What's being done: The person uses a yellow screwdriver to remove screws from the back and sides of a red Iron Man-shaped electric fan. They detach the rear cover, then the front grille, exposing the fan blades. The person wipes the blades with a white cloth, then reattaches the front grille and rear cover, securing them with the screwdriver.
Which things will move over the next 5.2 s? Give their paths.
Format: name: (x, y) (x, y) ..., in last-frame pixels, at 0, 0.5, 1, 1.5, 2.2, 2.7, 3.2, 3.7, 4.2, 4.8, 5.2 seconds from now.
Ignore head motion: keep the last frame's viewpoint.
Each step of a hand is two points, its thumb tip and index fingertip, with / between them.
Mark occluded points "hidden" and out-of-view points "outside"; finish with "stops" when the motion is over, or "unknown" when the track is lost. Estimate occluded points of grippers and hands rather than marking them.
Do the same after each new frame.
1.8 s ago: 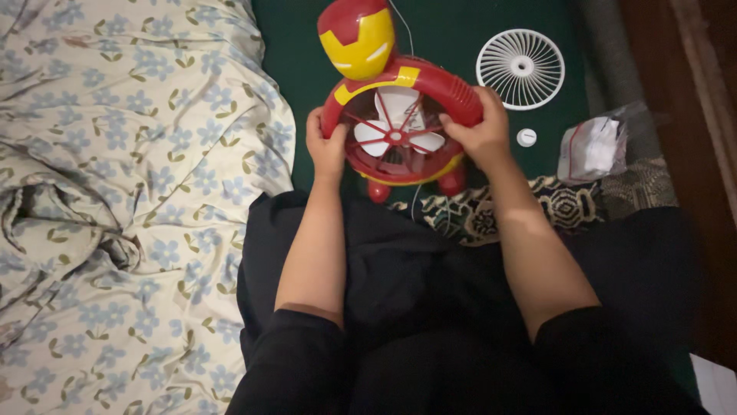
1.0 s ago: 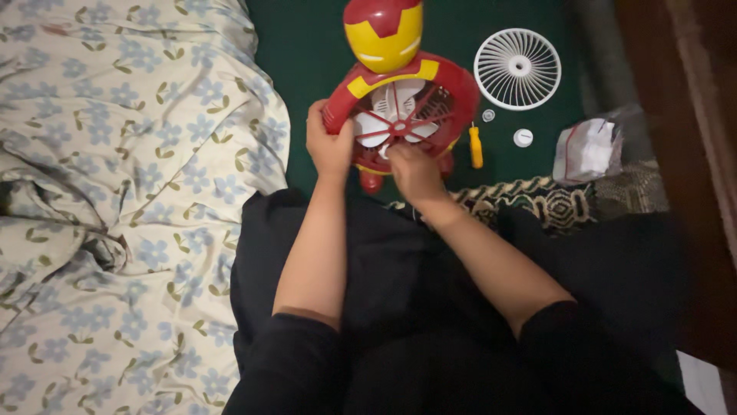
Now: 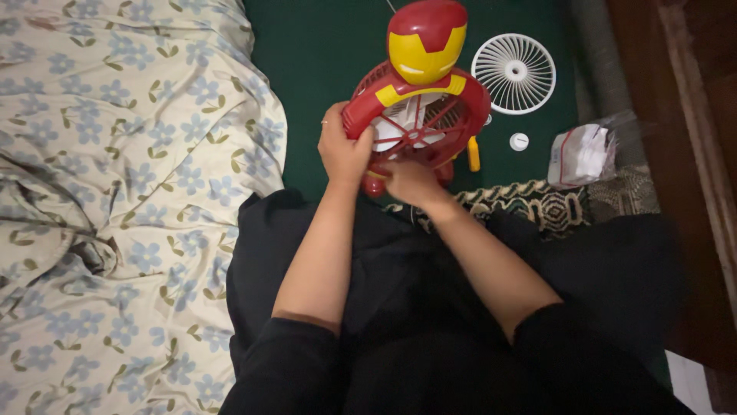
red Iron Man electric fan: (417, 110) (401, 96) (386, 86) (399, 87) (410, 90) (419, 101) (421, 102) (421, 102) (421, 99) (399, 92) (400, 95)
small white cloth: (396, 157) (400, 159) (373, 114) (381, 117) (397, 103) (396, 128) (396, 132) (395, 132) (394, 133) (437, 91) (420, 83)
left hand: (367, 127)/(347, 103) (353, 113)/(330, 94) (360, 120)/(331, 113) (371, 121)/(343, 110) (377, 127)/(350, 109) (380, 131)/(359, 107) (379, 131)/(359, 107) (381, 130)/(359, 109) (379, 131)/(359, 108) (356, 121)/(336, 104) (357, 122)/(338, 104)
right hand: (389, 176)/(381, 163) (393, 167)/(396, 162) (386, 120)/(378, 108) (397, 121)/(384, 117) (409, 114)/(395, 102) (399, 122)/(405, 113) (404, 135)/(395, 119) (395, 123)/(402, 121) (399, 134)/(401, 126) (444, 109)/(445, 92) (425, 105)/(417, 84)

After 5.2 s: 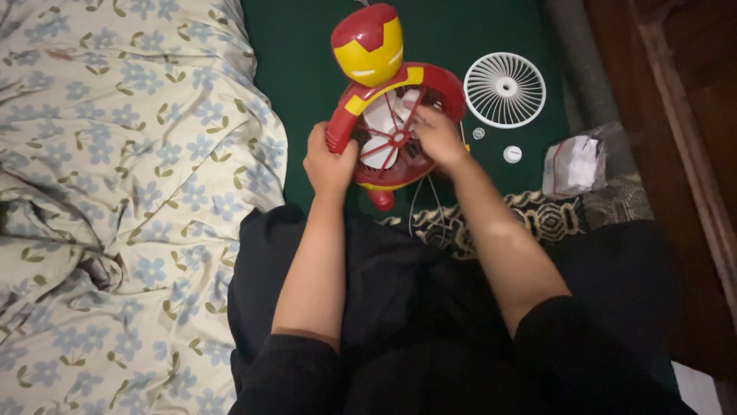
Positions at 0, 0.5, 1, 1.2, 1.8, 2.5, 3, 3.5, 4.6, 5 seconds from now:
red Iron Man electric fan: (391, 114) (394, 114) (398, 114) (401, 118) (412, 125) (407, 120) (406, 119) (404, 114) stops
small white cloth: (411, 103) (408, 109) (405, 107) (407, 113) (416, 131) (428, 154) (409, 124) (393, 163) (399, 169) (402, 131)
left hand: (351, 140)/(332, 124) (350, 142)/(330, 123) (356, 146)/(337, 125) (360, 146)/(338, 123) (368, 147)/(353, 125) (366, 141)/(346, 117) (369, 143)/(346, 119) (370, 140)/(342, 118) (376, 137)/(349, 116) (379, 138)/(349, 116)
right hand: (417, 123)/(408, 103) (418, 133)/(407, 106) (416, 131)/(405, 103) (414, 138)/(412, 129) (426, 157)/(422, 156) (433, 160)/(425, 133) (413, 155)/(404, 113) (396, 171)/(382, 139) (404, 180)/(397, 159) (415, 141)/(414, 128)

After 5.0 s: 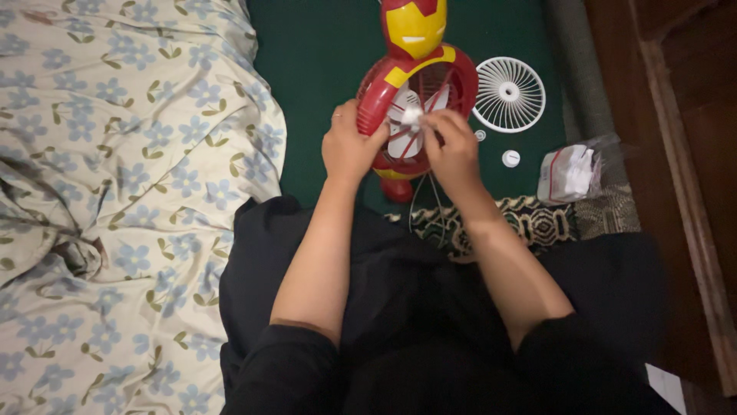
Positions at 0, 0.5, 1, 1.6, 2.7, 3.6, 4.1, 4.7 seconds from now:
red Iron Man electric fan: (416, 98) (433, 107) (431, 108) (432, 107) (429, 97) (438, 103) stops
small white cloth: (412, 116) (410, 144) (409, 145) (413, 145) (404, 142) (427, 119) stops
left hand: (387, 123)/(357, 99) (400, 137)/(377, 99) (396, 134)/(374, 98) (395, 133)/(375, 98) (399, 138)/(374, 102) (397, 144)/(379, 105) stops
right hand: (424, 128)/(425, 114) (407, 138)/(402, 114) (415, 144)/(406, 118) (419, 145)/(405, 119) (405, 145)/(393, 133) (399, 153)/(401, 136) (401, 148)/(404, 137) (393, 151)/(398, 138)

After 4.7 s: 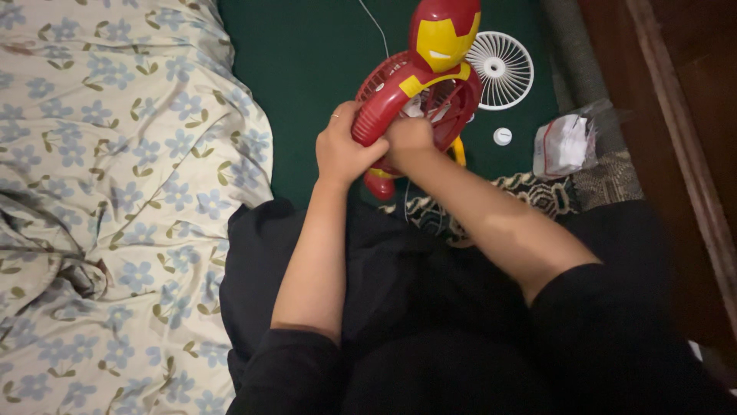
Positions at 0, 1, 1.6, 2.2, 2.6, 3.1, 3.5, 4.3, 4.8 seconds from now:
red Iron Man electric fan: (418, 97) (372, 95) (390, 103) (404, 112) (402, 107) (397, 106) (417, 111) (411, 106) (389, 94)
small white cloth: (412, 110) (433, 102) (414, 98) (421, 104) (426, 108) (386, 155) hidden hidden (421, 140)
left hand: (383, 139)/(361, 102) (328, 130)/(312, 114) (346, 133)/(330, 110) (355, 135)/(341, 105) (357, 130)/(340, 105) (353, 129)/(331, 103) (368, 135)/(353, 105) (362, 132)/(347, 104) (343, 123)/(323, 105)
right hand: (382, 146)/(386, 133) (438, 113)/(436, 108) (407, 130)/(410, 111) (406, 147)/(407, 142) (425, 132)/(429, 104) (394, 179)/(389, 155) (383, 177)/(385, 165) (391, 177)/(385, 164) (445, 160)/(432, 148)

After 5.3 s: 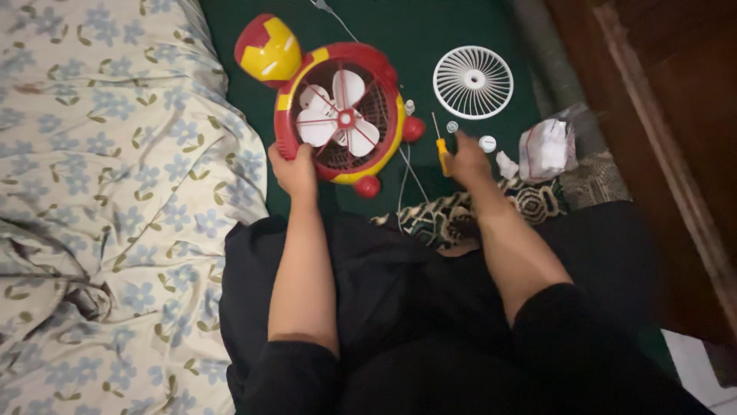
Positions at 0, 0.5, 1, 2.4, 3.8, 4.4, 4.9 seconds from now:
red Iron Man electric fan: (336, 106) (353, 119) (371, 124) (430, 189) (393, 160) (396, 173) (399, 185)
yellow-handled screwdriver: (443, 153) (453, 126) (416, 73) (462, 131) (486, 124) (465, 124) (390, 156)
metal screwdriver shaft: (436, 124) (446, 109) (420, 40) (436, 132) (453, 71) (396, 115) (366, 136)
left hand: (306, 145)/(282, 141) (330, 146)/(296, 125) (374, 157)/(337, 142) (404, 204)/(389, 125) (324, 97)/(313, 73) (316, 118)/(315, 108) (338, 127)/(333, 110)
right hand: (447, 157)/(458, 133) (438, 131)/(446, 138) (372, 87)/(427, 40) (454, 196)/(410, 160) (468, 114)/(477, 78) (458, 124)/(475, 99) (403, 159)/(415, 132)

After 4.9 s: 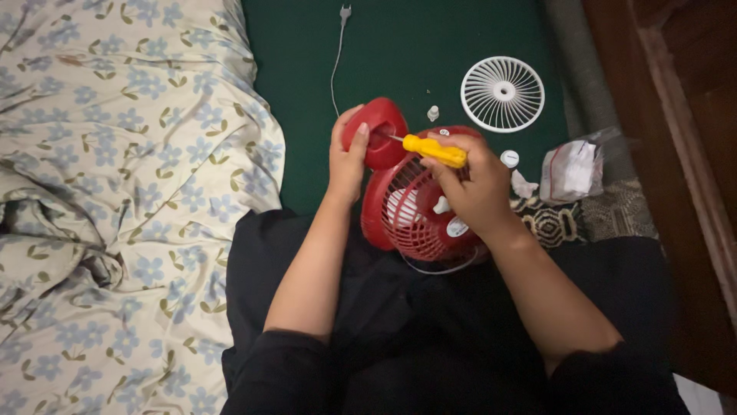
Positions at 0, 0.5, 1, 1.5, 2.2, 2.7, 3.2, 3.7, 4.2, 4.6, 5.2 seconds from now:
red Iron Man electric fan: (417, 188) (416, 189) (419, 190) (427, 192) (418, 197) (426, 209) stops
yellow-handled screwdriver: (432, 149) (419, 162) (430, 169) (477, 157) (515, 98) (422, 92) (407, 129) (396, 125) (389, 124) stops
metal screwdriver shaft: (393, 136) (392, 142) (403, 146) (419, 143) (504, 161) (461, 121) (432, 135) (537, 61) (469, 122) (468, 121) (446, 127)
left hand: (364, 125)/(361, 108) (370, 127)/(368, 108) (385, 133)/(375, 111) (390, 137)/(380, 115) (343, 127)/(356, 109) (365, 153)/(388, 124) (365, 148)/(391, 106) (359, 147)/(380, 104) (354, 152)/(366, 100) (352, 152)/(360, 98) (330, 121)/(353, 94)
right hand: (426, 162)/(441, 137) (413, 180)/(433, 158) (429, 185)/(431, 157) (472, 147)/(481, 159) (523, 105)/(503, 94) (431, 116)/(434, 91) (431, 142)/(429, 133) (538, 91)/(531, 87) (490, 107)/(475, 114) (488, 106)/(474, 115) (434, 116)/(427, 118)

